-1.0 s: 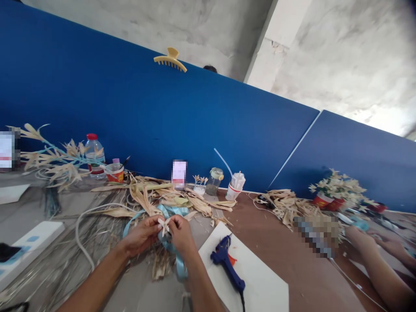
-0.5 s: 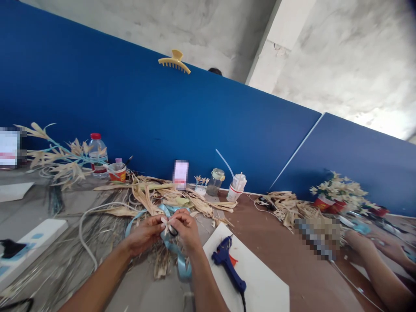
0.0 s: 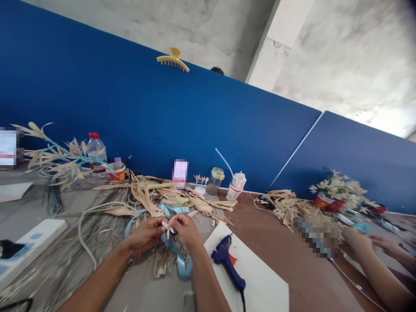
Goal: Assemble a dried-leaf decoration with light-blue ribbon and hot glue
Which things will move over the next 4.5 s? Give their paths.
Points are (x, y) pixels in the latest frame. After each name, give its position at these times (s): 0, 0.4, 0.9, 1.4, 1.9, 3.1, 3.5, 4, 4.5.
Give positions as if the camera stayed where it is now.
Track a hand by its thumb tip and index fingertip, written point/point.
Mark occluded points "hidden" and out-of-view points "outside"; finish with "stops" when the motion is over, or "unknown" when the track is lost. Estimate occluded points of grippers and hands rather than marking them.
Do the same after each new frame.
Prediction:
dried-husk flower on wrapped stem: (167, 227) (167, 228) (168, 221) (168, 221) (167, 220) (164, 210) (169, 212) (170, 213) (167, 217)
light-blue ribbon: (179, 251) (179, 251) (179, 251) (179, 251) (179, 251) (179, 251) (179, 251) (179, 251) (160, 245)
left hand: (167, 228)/(168, 227) (168, 228)/(169, 227) (168, 221)/(166, 221) (170, 222)/(166, 223) (170, 221)/(166, 223) (165, 215)/(162, 212) (167, 217)/(165, 212) (169, 217)/(168, 217) (167, 218)/(170, 217)
right hand: (170, 222)/(170, 225) (168, 222)/(169, 225) (175, 218)/(172, 219) (173, 220)/(169, 223) (172, 220)/(167, 223) (165, 219)/(166, 212) (168, 220)/(168, 224) stops

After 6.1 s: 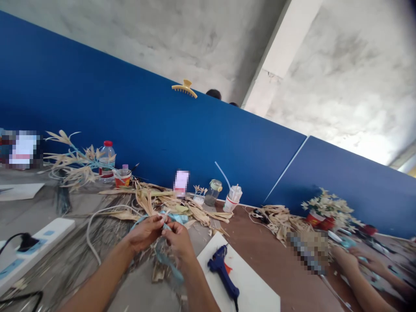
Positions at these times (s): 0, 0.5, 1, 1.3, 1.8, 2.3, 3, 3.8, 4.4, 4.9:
dried-husk flower on wrapped stem: (164, 218) (165, 225) (169, 230) (170, 232) (164, 240) (162, 238) (154, 232) (150, 223) (134, 208) (128, 207)
light-blue ribbon: (164, 256) (161, 255) (160, 258) (159, 261) (159, 271) (156, 275) (163, 244) (176, 230) (177, 206) (192, 186)
left hand: (166, 221)/(168, 222) (168, 227)/(166, 231) (168, 231)/(161, 235) (172, 232)/(164, 236) (165, 245)/(166, 248) (164, 244)/(159, 248) (161, 235)/(154, 238) (154, 225)/(147, 225) (138, 210)/(132, 209) (132, 210)/(127, 209)
right hand: (163, 231)/(166, 231) (166, 232)/(170, 238) (164, 240)/(162, 244) (164, 242)/(164, 246) (159, 253)/(166, 254) (155, 249)/(163, 256) (168, 248)/(170, 250) (200, 229)/(199, 229) (207, 209)/(203, 204) (230, 165)/(232, 172)

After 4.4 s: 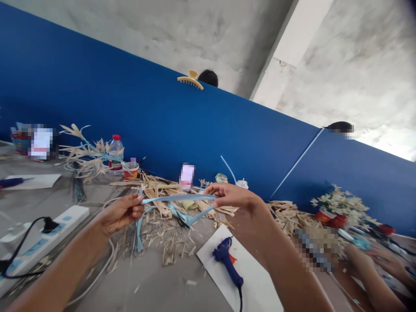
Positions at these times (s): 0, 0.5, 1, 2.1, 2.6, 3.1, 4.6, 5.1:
dried-husk flower on wrapped stem: (141, 198) (136, 197) (151, 203) (170, 212) stops
light-blue ribbon: (182, 198) (196, 179) (188, 216) (194, 211) (193, 211) (192, 214) (192, 213) (167, 226)
left hand: (145, 201)/(140, 200) (139, 201)/(135, 200) (156, 205)/(150, 204) unknown
right hand: (212, 201)/(208, 196) (235, 159)/(238, 165) (217, 185)/(214, 176) (171, 223)/(169, 225) (167, 226)/(166, 228) (166, 228)/(165, 230) (165, 227)/(166, 230) (171, 229)/(170, 230)

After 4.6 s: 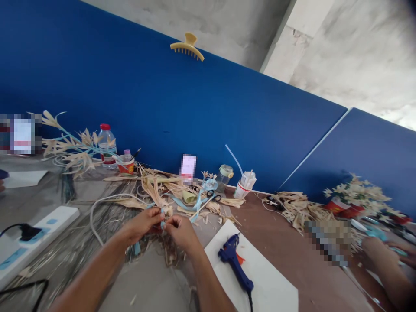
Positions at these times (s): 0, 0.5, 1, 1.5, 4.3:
light-blue ribbon: (194, 211) (167, 225) (174, 227) (180, 228) (181, 229)
right hand: (165, 226)/(166, 229) (171, 227)/(170, 229) (191, 206)/(187, 204) unknown

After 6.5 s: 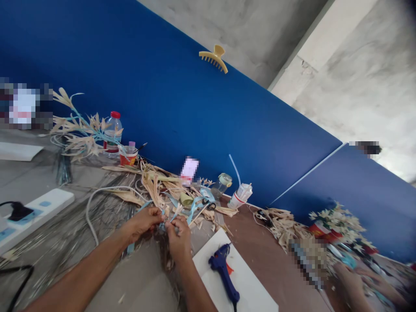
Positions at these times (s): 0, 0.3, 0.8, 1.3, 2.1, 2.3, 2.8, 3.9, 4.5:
dried-husk flower on wrapped stem: (164, 212) (162, 213) (156, 220) (158, 216) (163, 211) (165, 211) stops
light-blue ribbon: (190, 215) (190, 215) (187, 218) (187, 217) (190, 214) (193, 209) (195, 210) (194, 208) (179, 216)
small dried-husk flower sprig: (175, 212) (155, 212) (148, 217) (157, 211) (165, 219) (168, 217) (173, 220) stops
left hand: (169, 216)/(158, 219) (168, 217)/(159, 220) (162, 223)/(159, 224) (165, 222)/(159, 223) (167, 218)/(157, 218) stops
right hand: (169, 223)/(165, 227) (163, 228)/(162, 218) (156, 234)/(158, 221) (161, 229)/(157, 228) (167, 223)/(164, 231) stops

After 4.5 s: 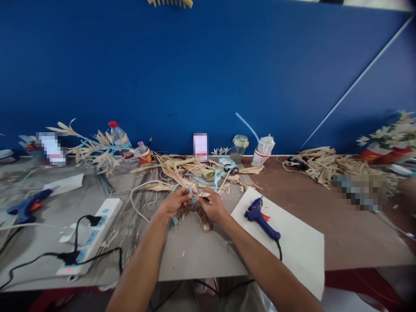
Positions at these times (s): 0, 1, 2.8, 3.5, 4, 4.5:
light-blue ribbon: (205, 191) (203, 202) (208, 202) (209, 203) (211, 195) (212, 196)
blue hot glue gun: (261, 219) (261, 219) (271, 207) (243, 214) (211, 212) (209, 212)
small dried-husk flower sprig: (202, 194) (199, 191) (194, 191) stops
right hand: (199, 198)/(199, 205) (207, 196)/(202, 186) (267, 213)/(266, 207) (239, 229)/(234, 213) (212, 224)/(207, 219) (209, 221)/(209, 221)

